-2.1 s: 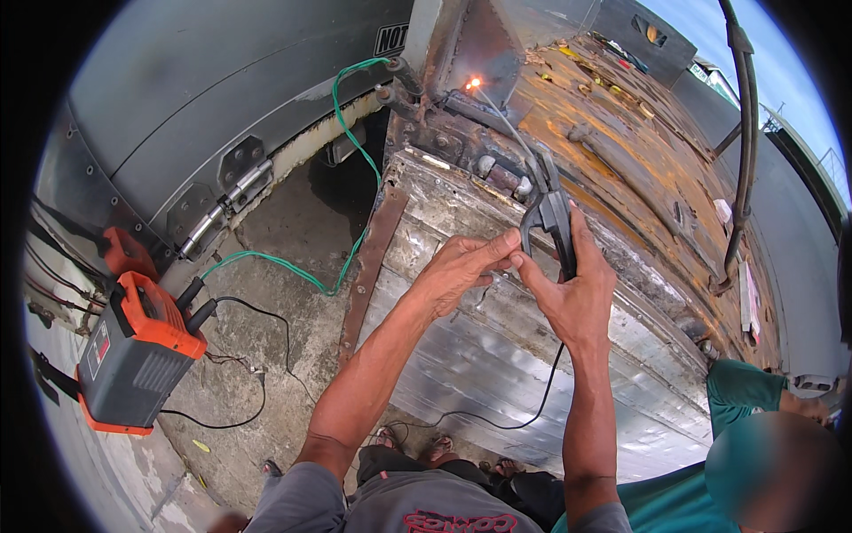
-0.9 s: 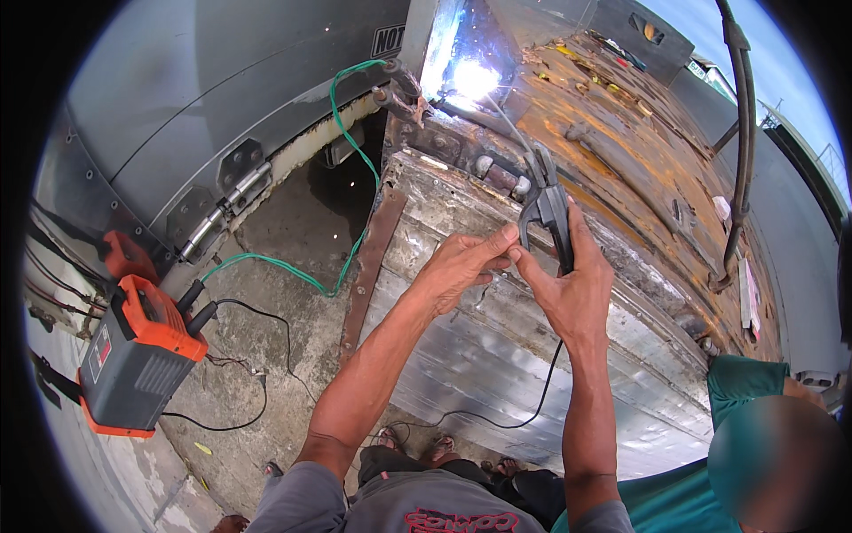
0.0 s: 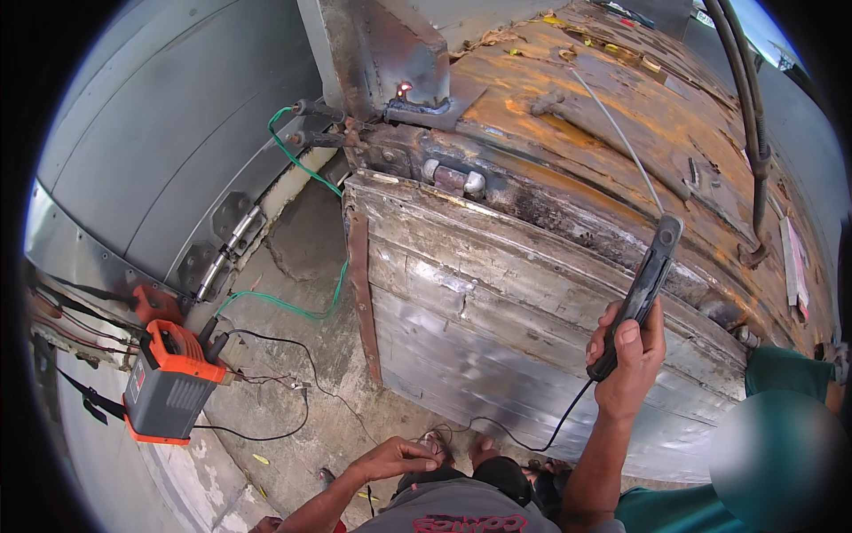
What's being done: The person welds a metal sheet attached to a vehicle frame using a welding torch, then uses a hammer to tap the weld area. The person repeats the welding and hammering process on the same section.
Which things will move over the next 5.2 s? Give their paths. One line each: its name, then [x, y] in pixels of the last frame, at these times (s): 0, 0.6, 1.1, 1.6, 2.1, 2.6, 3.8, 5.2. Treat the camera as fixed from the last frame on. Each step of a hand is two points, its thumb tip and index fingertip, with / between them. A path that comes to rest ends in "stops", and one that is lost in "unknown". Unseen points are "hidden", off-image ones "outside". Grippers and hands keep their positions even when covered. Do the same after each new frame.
black welding electrode holder with rod: [643, 289] [687, 244] [647, 213] [619, 208] [597, 222] [595, 215] [573, 167] [564, 157]
left hand: [433, 464]/[439, 463] outside [498, 410]/[494, 387] [566, 243]/[550, 231] [559, 249]/[544, 238] [554, 259]/[552, 241] [577, 241]/[565, 209] [580, 231]/[560, 194]
right hand: [627, 319]/[629, 282] [678, 278]/[675, 246] [649, 253]/[654, 218] [612, 258]/[632, 219] [598, 280]/[609, 237] [608, 268]/[609, 230] [598, 212]/[593, 175] [587, 205]/[584, 170]

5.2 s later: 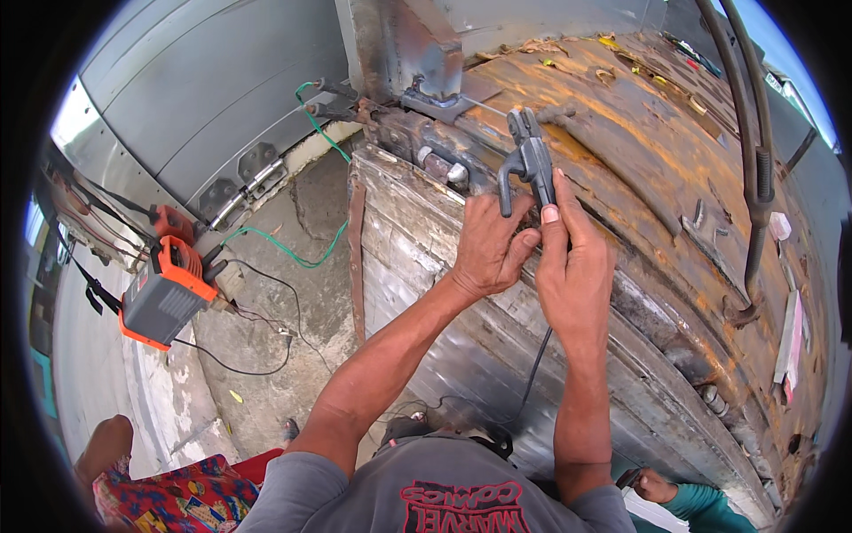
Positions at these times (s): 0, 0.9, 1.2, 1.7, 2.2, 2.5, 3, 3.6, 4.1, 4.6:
black welding electrode holder with rod: [535, 161] [539, 162] [530, 160] [528, 161] [522, 160] stops

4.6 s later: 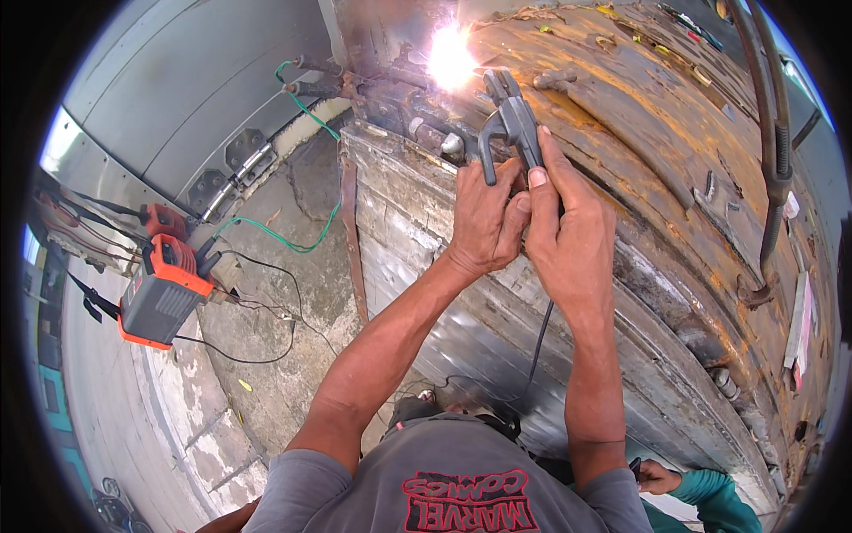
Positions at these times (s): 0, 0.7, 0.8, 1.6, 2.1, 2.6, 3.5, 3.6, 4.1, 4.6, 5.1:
right hand: [538, 176]/[545, 141] [546, 180]/[554, 141] [545, 182]/[553, 143] [539, 174]/[543, 137] [547, 170]/[551, 137] [549, 167]/[554, 134] stops

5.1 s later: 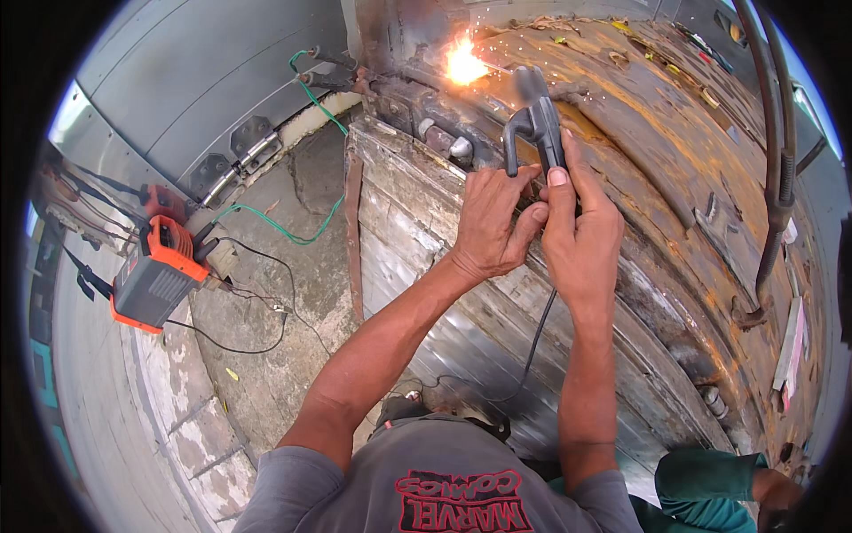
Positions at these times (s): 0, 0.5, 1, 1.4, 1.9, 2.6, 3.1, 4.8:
black welding electrode holder with rod: [543, 123] [537, 123] [534, 127] [535, 126] [608, 198] [539, 228] [497, 250] [301, 297]
rusty hammer: [631, 148] [631, 148] [631, 148] [631, 148] [631, 148] [631, 148] [631, 148] [470, 94]
left hand: [546, 209]/[536, 167] [541, 206]/[532, 165] [539, 206]/[530, 167] [543, 210]/[532, 177] [553, 220]/[545, 199] [508, 278]/[533, 270] [481, 302]/[495, 284] [285, 324]/[329, 310]
right hand: [558, 172]/[565, 140] [551, 173]/[558, 143] [550, 173]/[556, 144] [561, 173]/[567, 140] [595, 241]/[627, 203] [531, 292]/[554, 266] [490, 328]/[502, 286] [497, 163]/[541, 161]

